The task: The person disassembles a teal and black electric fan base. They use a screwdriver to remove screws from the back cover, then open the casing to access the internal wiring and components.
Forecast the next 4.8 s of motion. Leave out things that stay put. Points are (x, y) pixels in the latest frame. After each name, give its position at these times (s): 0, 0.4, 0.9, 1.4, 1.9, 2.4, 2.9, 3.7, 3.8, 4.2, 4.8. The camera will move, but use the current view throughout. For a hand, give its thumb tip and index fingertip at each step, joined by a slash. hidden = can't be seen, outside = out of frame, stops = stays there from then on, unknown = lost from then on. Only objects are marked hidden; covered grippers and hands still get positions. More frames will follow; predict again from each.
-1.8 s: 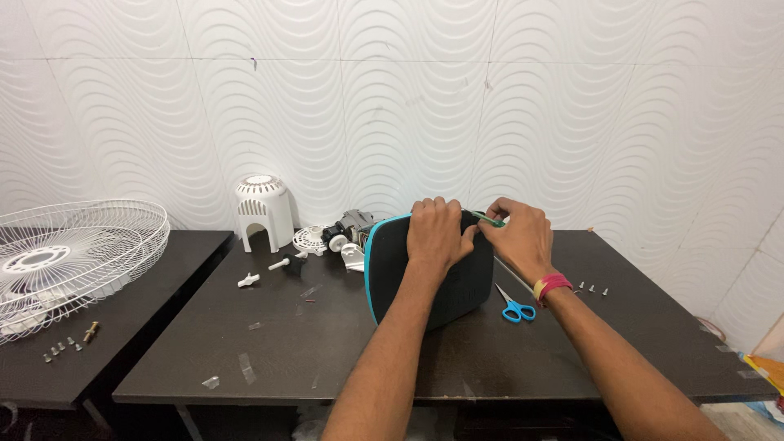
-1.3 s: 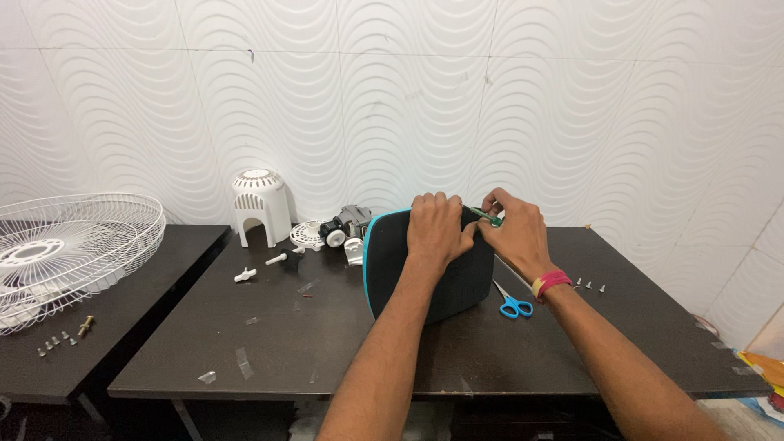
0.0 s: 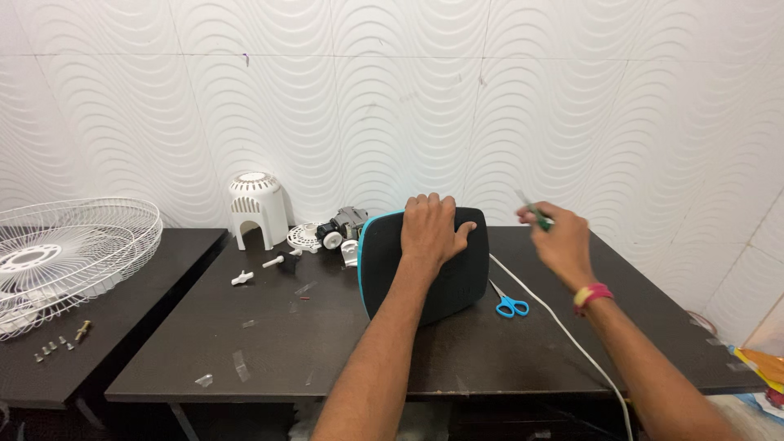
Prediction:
green-handled screwdriver: (534, 212) (639, 258) (622, 282) (648, 276) (647, 268) (511, 202) (505, 208) (500, 214) (502, 215) (501, 212) (440, 191)
left hand: (471, 229)/(440, 226) (473, 229)/(441, 226) (473, 229)/(441, 227) (474, 227)/(442, 225) (474, 234)/(451, 183) (382, 265)/(355, 263) (386, 276)/(361, 264) (401, 274)/(348, 260) (402, 275)/(350, 257) (403, 275)/(355, 256) (407, 278)/(353, 251)
right hand: (528, 216)/(521, 215) (620, 266)/(622, 267) (607, 292)/(612, 293) (629, 282)/(633, 274) (632, 261)/(621, 265) (497, 206)/(485, 215) (492, 209)/(488, 220) (490, 210)/(493, 231) (493, 209)/(493, 231) (497, 208)/(492, 232) (444, 194)/(441, 204)

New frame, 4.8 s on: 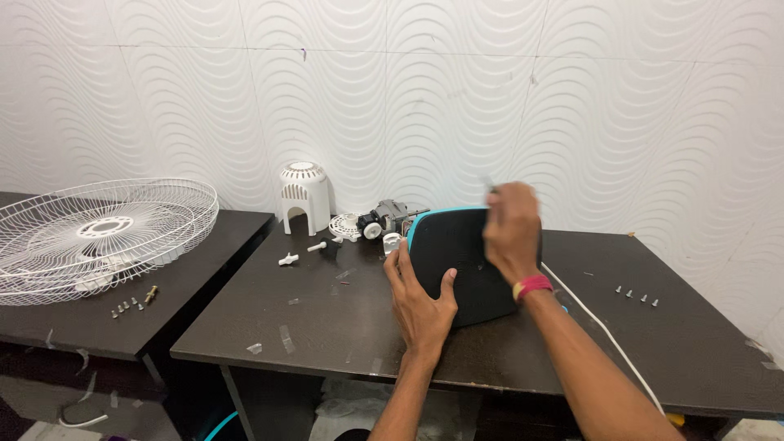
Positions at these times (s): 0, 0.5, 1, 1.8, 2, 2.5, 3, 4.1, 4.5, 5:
green-handled screwdriver: (492, 189) (434, 205) hidden hidden hidden hidden (685, 136) (558, 240) (578, 220) (503, 234)
black base cover plate: (475, 266) (474, 269) (520, 283) (700, 267) (700, 239) (655, 204) (607, 165) (574, 243) (573, 253) (573, 253)
left hand: (453, 272)/(403, 241) (457, 273)/(405, 239) (456, 280)/(413, 242) (437, 269)/(417, 254) (438, 267)/(420, 252) (439, 268)/(422, 253) (437, 267)/(420, 253) (437, 266)/(419, 250) (436, 264)/(414, 249) (451, 270)/(418, 249)
right hand: (496, 192)/(492, 201) (432, 201)/(444, 214) (558, 252)/(545, 267) outside outside/(781, 180) (701, 155)/(725, 155) (622, 148)/(662, 160) (535, 268)/(565, 260) (561, 225)/(579, 236) (504, 236)/(501, 228)

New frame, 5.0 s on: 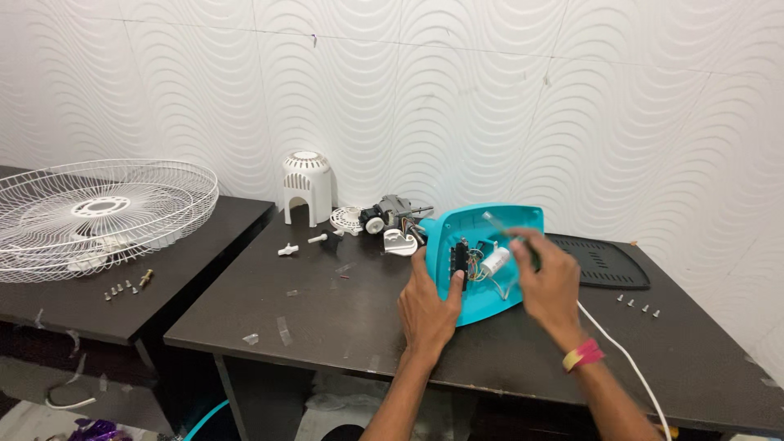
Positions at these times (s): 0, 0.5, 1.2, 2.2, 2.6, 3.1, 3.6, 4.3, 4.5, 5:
green-handled screwdriver: (514, 239) (532, 271) (510, 268) (503, 264) (495, 263) (484, 262) (484, 258) (489, 257) stops
left hand: (459, 272)/(425, 249) (464, 272)/(433, 256) (464, 274)/(434, 276) stops
right hand: (515, 241)/(512, 232) (520, 262)/(523, 253) (494, 265)/(498, 257) (489, 264)/(494, 254) (487, 264)/(489, 253) (483, 269)/(491, 262) (486, 261)/(482, 245) (479, 265)/(487, 245) (492, 252)/(500, 253) (485, 253)/(497, 238)

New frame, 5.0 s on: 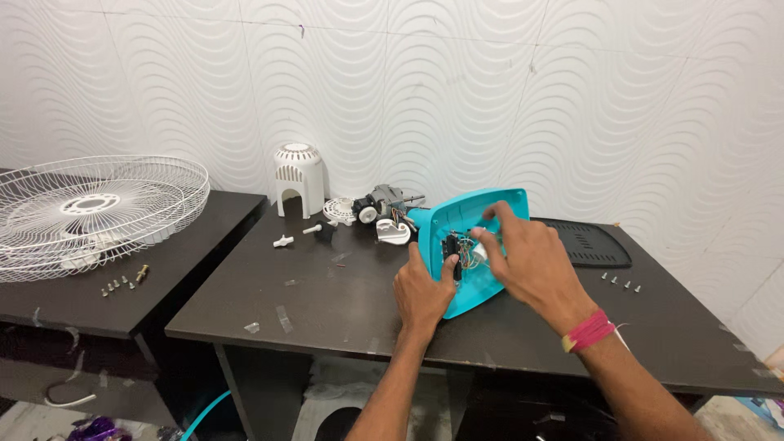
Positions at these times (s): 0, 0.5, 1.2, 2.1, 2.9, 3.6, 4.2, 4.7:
green-handled screwdriver: (483, 236) (490, 238) (484, 231) (453, 231) (444, 241) (453, 235) (584, 221) (578, 252)
left hand: (457, 258)/(428, 259) (457, 257)/(431, 261) (457, 258)/(431, 262) (457, 259)/(430, 261) (455, 260)/(423, 242) (458, 259)/(428, 260) (459, 259)/(433, 265) (460, 260)/(434, 264)
right hand: (479, 236)/(489, 222) (489, 245)/(492, 233) (487, 238)/(487, 224) (459, 238)/(462, 228) (460, 241)/(459, 228) (458, 239)/(456, 232) (575, 228)/(577, 227) (591, 262)/(588, 252)

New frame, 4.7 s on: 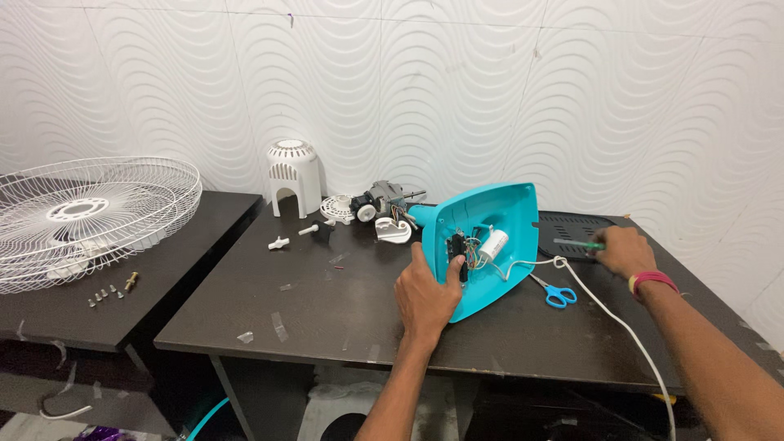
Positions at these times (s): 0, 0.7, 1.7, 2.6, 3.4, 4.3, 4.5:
green-handled screwdriver: (584, 245) (541, 271) (511, 306) (500, 296) (492, 292) stops
left hand: (463, 258)/(436, 263) (462, 271)/(443, 257) (466, 277)/(455, 253) (465, 277)/(452, 254) stops
right hand: (598, 254)/(595, 245) (535, 273)/(531, 276) (500, 306)/(498, 293) (497, 300)/(492, 287) (493, 294)/(497, 289) (495, 301)/(497, 285) (499, 296)/(509, 299)

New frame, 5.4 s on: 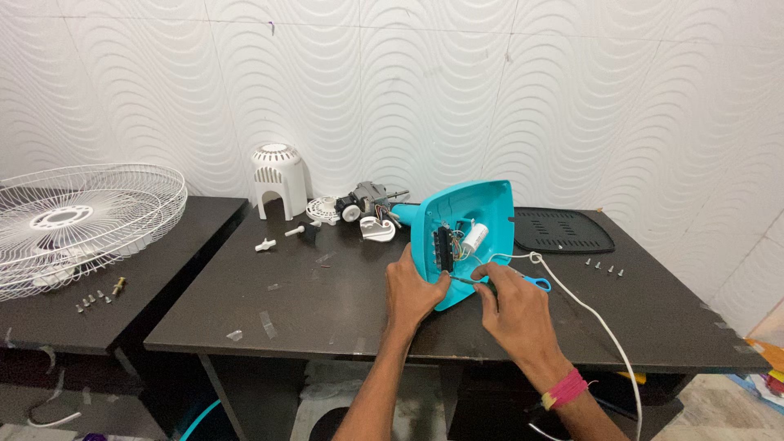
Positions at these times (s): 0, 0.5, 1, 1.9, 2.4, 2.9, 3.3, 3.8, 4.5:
green-handled screwdriver: (475, 282) (475, 283) (475, 284) (475, 292) (509, 276) (469, 271) (470, 273) (465, 274) (594, 215)
right hand: (478, 287)/(479, 273) (477, 286)/(478, 275) (479, 283)/(487, 278) (475, 298)/(478, 288) (488, 276)/(487, 285) (453, 278)/(458, 275) (453, 276)/(461, 283) (455, 279)/(459, 273) (577, 223)/(582, 221)

